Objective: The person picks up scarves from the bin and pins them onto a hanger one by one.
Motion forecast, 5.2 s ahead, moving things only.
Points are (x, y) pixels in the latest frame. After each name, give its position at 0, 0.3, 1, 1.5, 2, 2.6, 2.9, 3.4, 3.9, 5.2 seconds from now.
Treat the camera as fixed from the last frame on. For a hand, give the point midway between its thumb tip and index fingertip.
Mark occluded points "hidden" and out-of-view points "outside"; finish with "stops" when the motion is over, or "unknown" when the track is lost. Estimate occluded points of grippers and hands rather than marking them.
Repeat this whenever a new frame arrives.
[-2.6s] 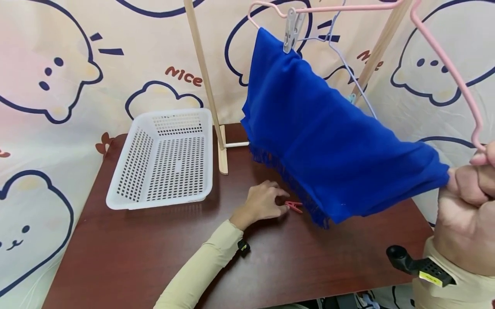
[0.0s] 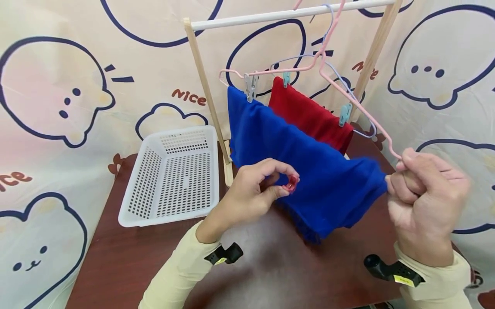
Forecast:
pink hanger: (319, 69) (305, 71) (272, 75) (267, 73) (267, 73) (259, 82) (260, 84) (264, 83) (291, 78) (323, 47)
blue scarf: (302, 172) (294, 182) (274, 191) (269, 188) (268, 182) (267, 185) (264, 184) (269, 183) (282, 174) (309, 148)
red clothespin: (292, 183) (300, 169) (319, 158) (319, 162) (320, 165) (317, 168) (316, 168) (318, 169) (338, 167) (355, 127)
grey clothespin: (251, 88) (237, 91) (209, 97) (204, 94) (210, 92) (208, 100) (207, 102) (208, 101) (230, 96) (274, 67)
left hand: (289, 183) (296, 166) (314, 148) (316, 150) (318, 157) (316, 157) (308, 156) (264, 166) (244, 187) (243, 200)
right hand: (398, 160) (386, 159) (358, 157) (351, 156) (351, 159) (346, 163) (345, 163) (347, 164) (368, 164) (381, 116)

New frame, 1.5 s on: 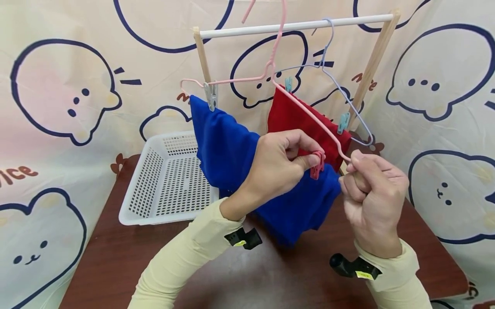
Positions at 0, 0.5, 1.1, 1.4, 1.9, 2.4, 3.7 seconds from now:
pink hanger: (271, 79) (270, 78) (263, 87) (263, 89) (268, 88) (292, 84) (324, 57)
blue scarf: (269, 187) (269, 181) (267, 184) (264, 183) (269, 183) (282, 175) (309, 151)
red clothespin: (317, 164) (319, 168) (316, 170) (315, 170) (316, 171) (334, 170) (351, 133)
grey clothespin: (211, 96) (217, 94) (215, 101) (213, 103) (214, 103) (234, 99) (277, 74)
left hand: (315, 153) (316, 159) (315, 159) (307, 158) (265, 167) (245, 187) (243, 200)
right hand: (348, 159) (347, 161) (342, 165) (342, 165) (344, 166) (364, 167) (377, 122)

